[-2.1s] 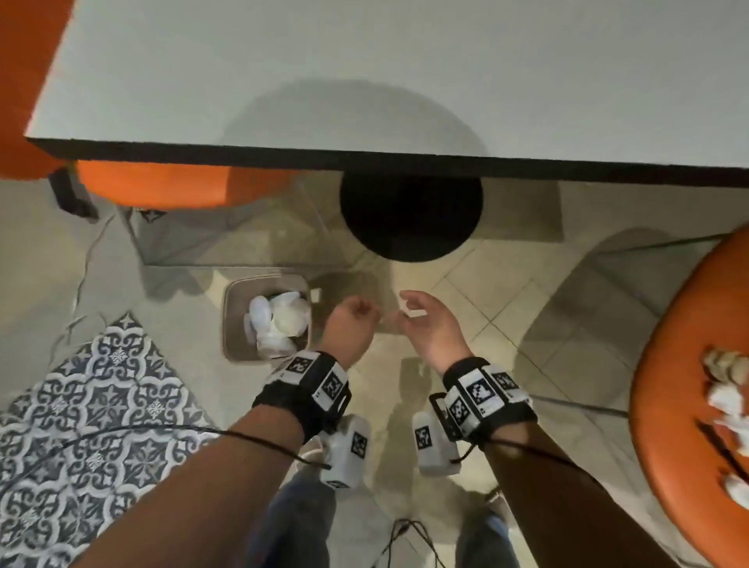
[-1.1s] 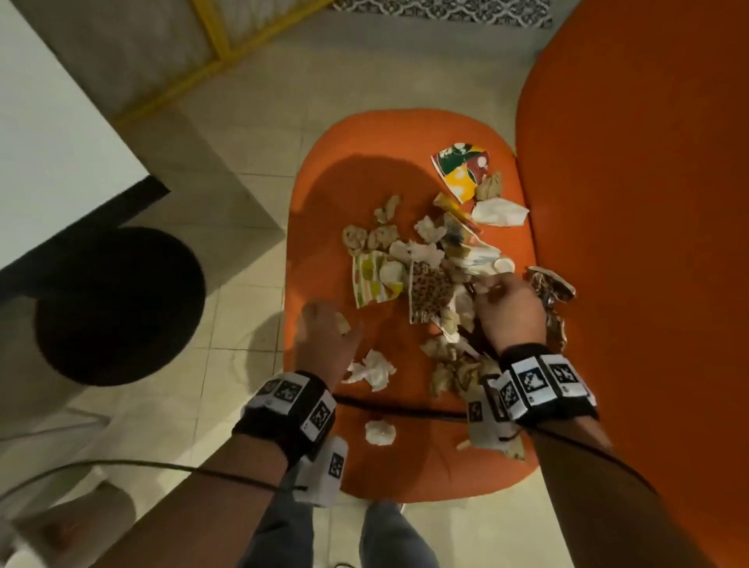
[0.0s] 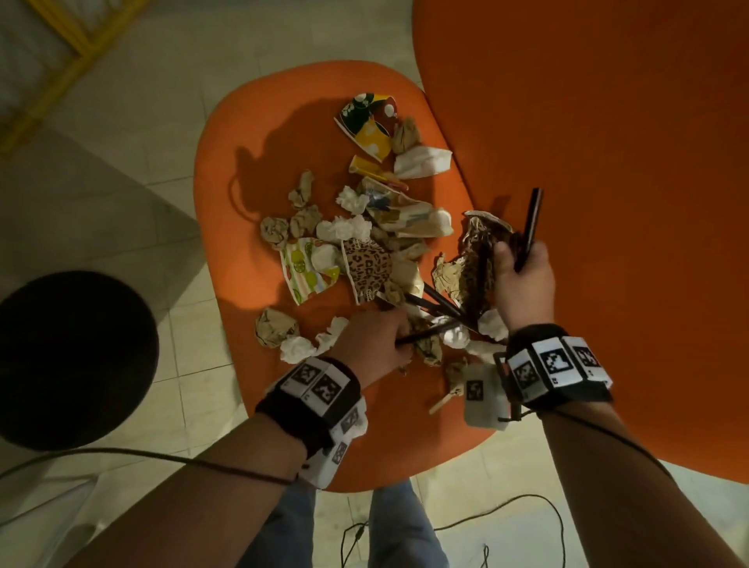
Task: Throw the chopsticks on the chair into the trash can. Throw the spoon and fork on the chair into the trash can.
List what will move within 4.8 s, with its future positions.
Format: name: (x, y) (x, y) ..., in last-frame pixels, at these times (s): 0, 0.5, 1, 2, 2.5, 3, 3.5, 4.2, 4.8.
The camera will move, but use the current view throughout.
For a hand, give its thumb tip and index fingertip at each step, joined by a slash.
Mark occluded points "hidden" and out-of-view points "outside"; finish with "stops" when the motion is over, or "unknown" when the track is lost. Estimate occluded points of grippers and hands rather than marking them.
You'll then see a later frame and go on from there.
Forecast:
black chopsticks: (529, 232) (480, 257) (544, 244) (529, 149) outside outside outside outside hidden
black chopsticks: (421, 334) (404, 255) (395, 253) (325, 181) outside outside outside outside hidden
left hand: (413, 344)/(410, 334) (402, 268)/(404, 255) (446, 300)/(448, 298) (337, 195)/(336, 171) outside outside outside outside (362, 366)/(369, 344)
right hand: (504, 243)/(510, 244) (465, 282)/(479, 272) (520, 245)/(512, 250) (500, 107)/(473, 119) outside outside outside outside (431, 330)/(416, 321)

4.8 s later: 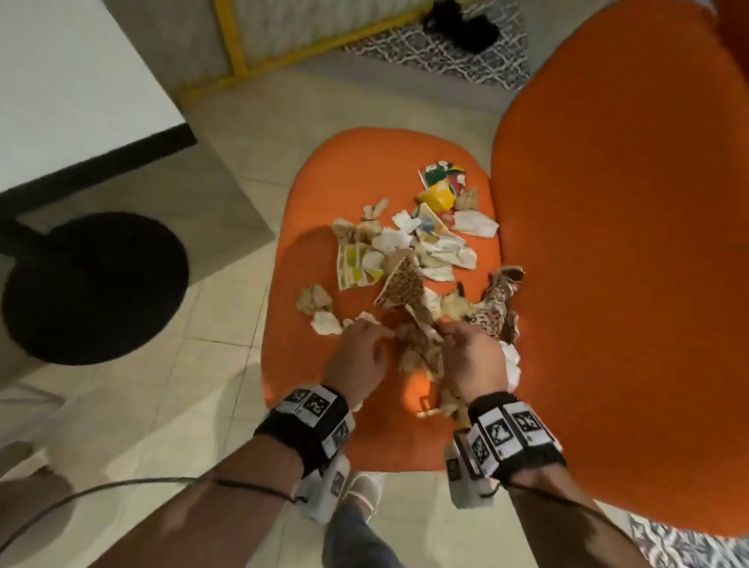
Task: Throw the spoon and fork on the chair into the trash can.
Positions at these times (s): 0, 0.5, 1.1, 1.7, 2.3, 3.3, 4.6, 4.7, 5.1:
white spoon and black fork: hidden hidden hidden (443, 295) (419, 255) (390, 256) (430, 297) (430, 304) (378, 240)
thin black and wooden utensils: hidden hidden (467, 335) (466, 392) (446, 389) (451, 331) (456, 342) (462, 334) (455, 326)
left hand: (384, 347)/(395, 333) (446, 329)/(457, 328) (428, 324)/(426, 330) (428, 296)/(422, 297) (407, 268)/(404, 269) (391, 274)/(385, 260) (451, 315)/(417, 295) (447, 326)/(416, 300) (397, 245)/(373, 240)
right hand: (449, 338)/(438, 330) (461, 335)/(466, 336) (488, 346)/(489, 339) (485, 392)/(472, 379) (447, 371)/(445, 361) (453, 324)/(456, 326) (456, 332)/(458, 333) (463, 323)/(463, 327) (441, 318)/(451, 314)

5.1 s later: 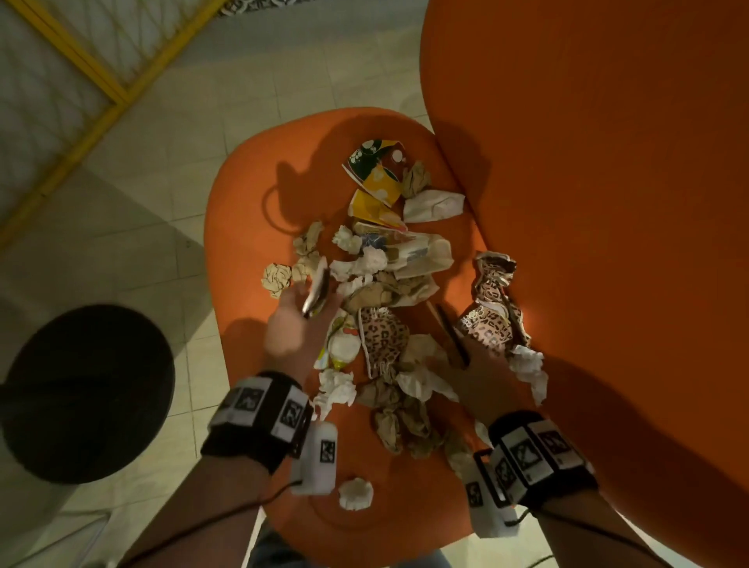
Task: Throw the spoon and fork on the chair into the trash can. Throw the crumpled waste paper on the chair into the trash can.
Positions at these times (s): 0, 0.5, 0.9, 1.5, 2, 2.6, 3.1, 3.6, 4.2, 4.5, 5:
white spoon and black fork: (316, 289) (359, 266) (327, 279) (164, 517) outside outside hidden hidden hidden hidden hidden
thin black and wooden utensils: (452, 334) (456, 330) (482, 314) (244, 419) outside outside outside outside hidden hidden hidden
small wad of crumpled brown paper: (278, 381) (278, 381) (278, 381) (278, 381) (278, 381) (278, 381) (278, 381) (278, 381) (298, 382) (307, 383) hidden
left hand: (339, 291)/(314, 287) (363, 283)/(348, 291) (352, 287)/(329, 276) (188, 534)/(200, 558) outside outside outside outside (350, 399)/(302, 367) (371, 422)/(326, 378) (377, 420)/(368, 385)
right hand: (426, 355)/(439, 337) (443, 355)/(445, 349) (463, 328)/(462, 333) (187, 508)/(198, 522) outside outside outside outside (416, 411)/(451, 378) (414, 442)/(455, 391) (472, 431)/(463, 400)

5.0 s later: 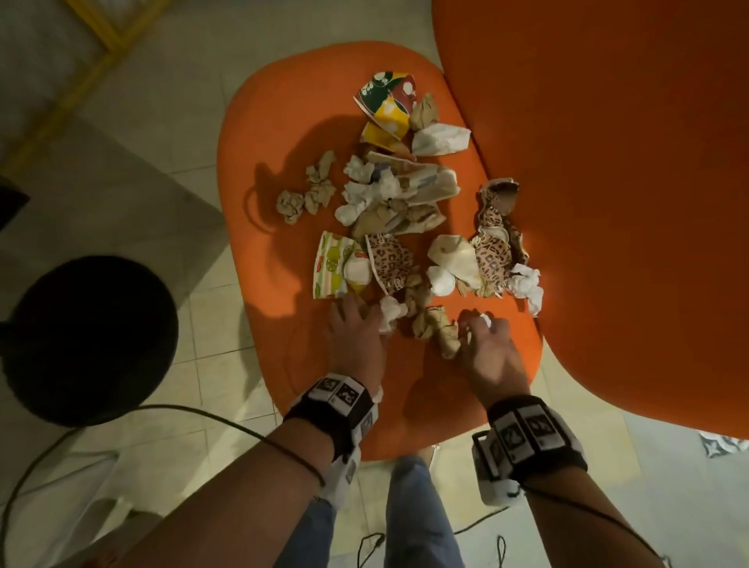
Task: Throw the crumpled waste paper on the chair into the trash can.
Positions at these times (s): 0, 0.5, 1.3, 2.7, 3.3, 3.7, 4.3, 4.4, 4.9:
small wad of crumpled brown paper: hidden hidden (378, 335) (392, 332) (297, 370) (76, 566) outside outside outside
bunch of crumpled brown and white paper: (437, 326) (437, 326) (437, 326) (426, 330) (399, 333) (110, 507) outside outside outside
left hand: (387, 333)/(378, 303) (401, 320)/(388, 301) (418, 366)/(370, 332) (409, 363)/(395, 345) (298, 373)/(297, 380) outside outside outside outside
right hand: (474, 340)/(466, 316) (515, 299)/(525, 287) (442, 280)/(461, 276) (420, 360)/(426, 304) (386, 370)/(392, 330) outside/(77, 539) outside outside outside

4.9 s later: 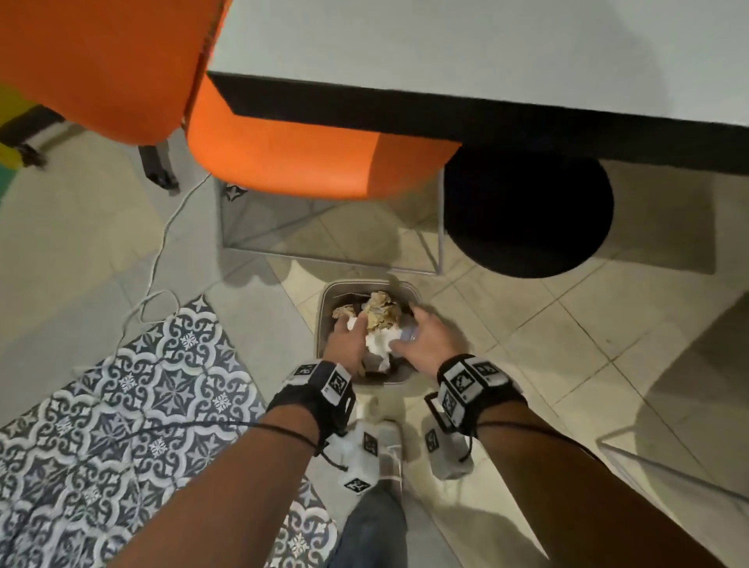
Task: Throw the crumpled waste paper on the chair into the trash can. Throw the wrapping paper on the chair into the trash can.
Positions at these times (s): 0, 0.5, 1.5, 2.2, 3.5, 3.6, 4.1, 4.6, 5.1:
left hand: (367, 314)/(354, 316) (745, 395)/(738, 395) outside outside outside outside outside outside outside
right hand: (393, 339)/(412, 303) outside outside outside outside outside outside outside outside

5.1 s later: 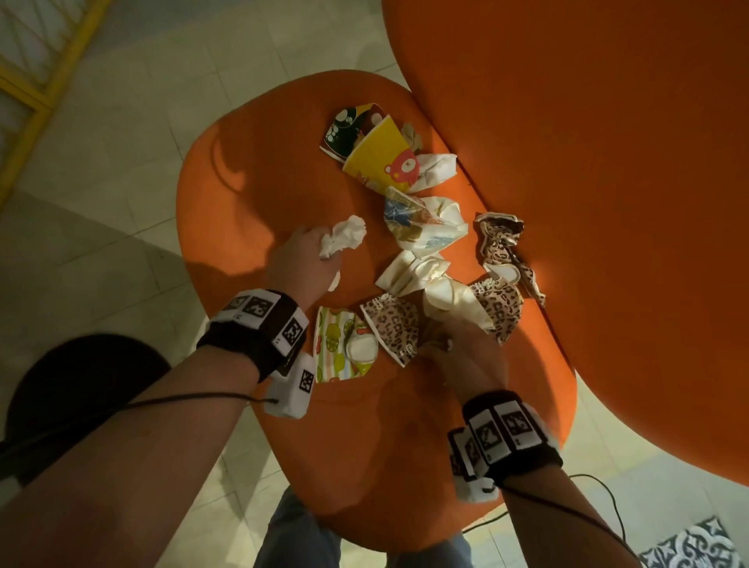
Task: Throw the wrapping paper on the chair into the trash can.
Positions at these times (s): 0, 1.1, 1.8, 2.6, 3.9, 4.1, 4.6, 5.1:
crumpled white tissue: (343, 237) (388, 257) (320, 248) (258, 283) (339, 365) (331, 357) (306, 350) (163, 525)
crumpled brown paper: (442, 340) (457, 189) (414, 191) (439, 229) (350, 297) (339, 299) (342, 271) (217, 460)
left hand: (340, 250)/(336, 251) (391, 278)/(375, 283) (335, 276)/(316, 277) (286, 297)/(289, 310) (348, 384)/(341, 373) (339, 385)/(333, 386) (325, 365)/(312, 373) (199, 521)/(201, 536)
right hand: (418, 345)/(425, 331) (433, 178)/(438, 180) (406, 203)/(409, 198) (431, 252)/(445, 259) (348, 327)/(340, 307) (339, 312)/(333, 306) (339, 302)/(336, 302) (221, 509)/(210, 546)

